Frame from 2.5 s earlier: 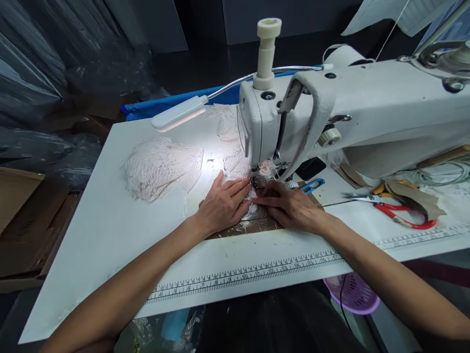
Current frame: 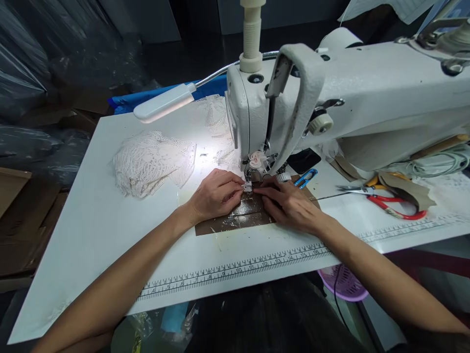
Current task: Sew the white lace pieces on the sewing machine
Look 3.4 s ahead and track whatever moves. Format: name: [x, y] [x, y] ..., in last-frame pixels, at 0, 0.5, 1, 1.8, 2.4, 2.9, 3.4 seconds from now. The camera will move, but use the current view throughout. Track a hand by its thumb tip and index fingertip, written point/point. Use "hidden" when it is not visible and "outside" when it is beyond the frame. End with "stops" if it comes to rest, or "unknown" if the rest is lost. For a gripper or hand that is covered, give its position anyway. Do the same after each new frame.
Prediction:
white lace piece: [237, 170] [236, 168] [235, 169] [234, 167] [230, 165] [228, 162] [227, 159]
left hand: [241, 192]/[243, 193] [243, 196]/[248, 197] [244, 197]/[248, 198] [242, 203]/[250, 199] [241, 202]/[247, 193] [243, 201]/[247, 186] [244, 199]/[246, 182]
right hand: [264, 203]/[251, 194] [262, 206]/[248, 198] [265, 192]/[249, 186] [265, 199]/[248, 192] [258, 196]/[248, 189] [260, 197]/[250, 188] [263, 185]/[261, 183]

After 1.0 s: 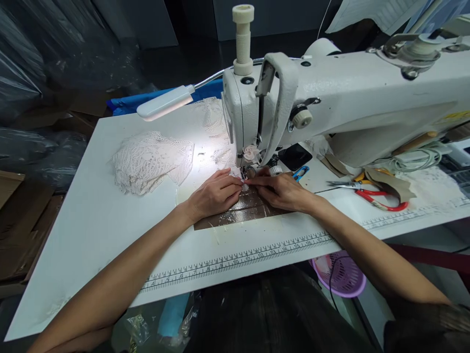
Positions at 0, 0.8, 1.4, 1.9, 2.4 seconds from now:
white lace piece: [231, 165] [231, 164] [227, 161] [225, 158] [224, 156]
left hand: [240, 192]/[244, 193] [239, 197]/[246, 194] [238, 196]/[243, 189] [239, 196]/[243, 181] [240, 194]/[243, 178]
right hand: [260, 187]/[246, 182] [260, 194]/[245, 188] [253, 191]/[244, 185] [255, 192]/[246, 183] [258, 180]/[256, 179]

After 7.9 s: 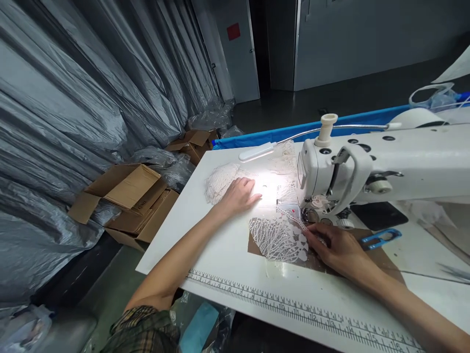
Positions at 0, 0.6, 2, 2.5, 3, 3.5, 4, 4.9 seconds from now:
white lace piece: [279, 238] [279, 239] [279, 238] [292, 240] [286, 237] [289, 234] stops
stack of white lace pieces: [224, 182] [225, 165] [236, 184] [231, 184] stops
left hand: [262, 196]/[261, 190] [222, 158]/[223, 157] [245, 173]/[241, 161] [298, 248]/[306, 231] [300, 241]/[308, 234] [297, 238]/[303, 240] stops
right hand: [304, 232]/[304, 238] [306, 234]/[304, 238] [315, 226]/[314, 240] [310, 234]/[310, 235] [306, 243]/[298, 237] [320, 232]/[310, 228] [314, 239]/[301, 226] [321, 245]/[303, 234]

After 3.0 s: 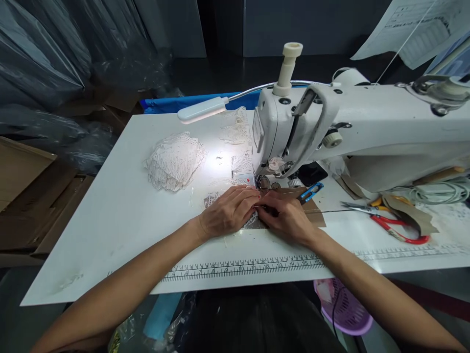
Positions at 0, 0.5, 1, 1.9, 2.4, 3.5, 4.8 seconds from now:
white lace piece: [242, 209] [245, 205] [248, 206] [247, 207] [248, 200] [248, 195] [249, 187]
left hand: [255, 210]/[262, 201] [252, 207]/[258, 208] [255, 206]/[259, 205] [252, 205]/[258, 205] [251, 201]/[254, 201] [254, 199]/[258, 195] [254, 199]/[260, 193]
right hand: [260, 210]/[253, 207] [271, 197]/[263, 195] [266, 204]/[255, 195] [272, 208]/[257, 202] [268, 212]/[257, 207] [270, 207]/[259, 200] [269, 206]/[257, 198]

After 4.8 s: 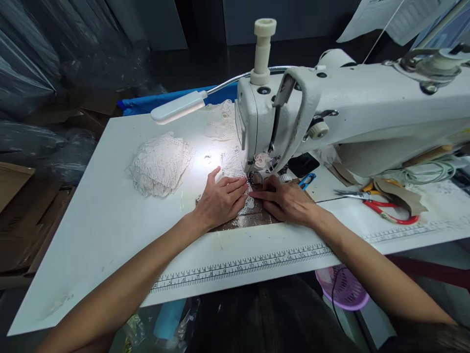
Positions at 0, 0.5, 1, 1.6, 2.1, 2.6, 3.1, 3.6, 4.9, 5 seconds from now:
white lace piece: [240, 184] [240, 184] [240, 180] [238, 171] [239, 175] [240, 176] [236, 168] [236, 167] [232, 168] [229, 184]
blue thread snips: [306, 180] [306, 180] [306, 180] [306, 180] [306, 180] [305, 187] [304, 192] hidden [256, 189] [267, 200]
left hand: [246, 197]/[252, 190] [248, 196]/[254, 190] [247, 194]/[253, 188] [248, 187]/[249, 183] [244, 191]/[245, 192] [241, 199]/[245, 205] [251, 192]/[247, 183] [249, 187]/[243, 174] [245, 189]/[243, 171] [242, 193]/[241, 178]
right hand: [263, 202]/[250, 195] [263, 203]/[251, 194] [263, 202]/[251, 192] [273, 188]/[267, 183] [274, 188]/[270, 189] [295, 181]/[280, 176] [303, 197]/[301, 191] [262, 189]/[266, 192] [246, 191]/[252, 186] [256, 201]/[262, 201]

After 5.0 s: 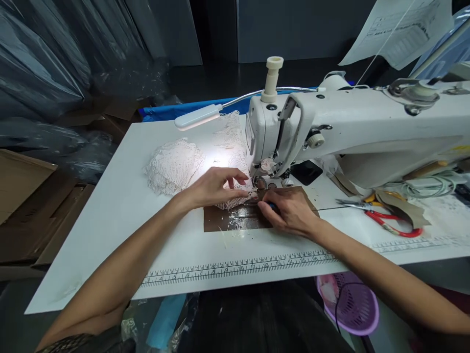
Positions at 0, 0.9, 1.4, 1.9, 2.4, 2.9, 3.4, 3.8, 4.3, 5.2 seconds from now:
white lace piece: [236, 186] [242, 184] [243, 180] [245, 179] [244, 177] [243, 172] [241, 170] [239, 166] [239, 167] [238, 175]
blue thread snips: [270, 204] [303, 189] [303, 189] [303, 189] [303, 189] [303, 189] [303, 189] hidden hidden hidden
left hand: [247, 195]/[247, 182] [253, 192]/[253, 193] [253, 194]/[251, 196] [251, 200]/[255, 199] [251, 201]/[253, 201] [251, 203]/[254, 201] [250, 201]/[251, 195] [250, 201]/[253, 190] [250, 190]/[248, 181] [183, 179]/[178, 173]
right hand: [259, 203]/[265, 205] [273, 191]/[273, 196] [266, 194]/[258, 194] [267, 195]/[256, 190] [269, 198]/[256, 193] [265, 205]/[254, 198] [262, 200]/[254, 191] [274, 182]/[272, 190] [289, 186]/[281, 183] [278, 202]/[275, 193]

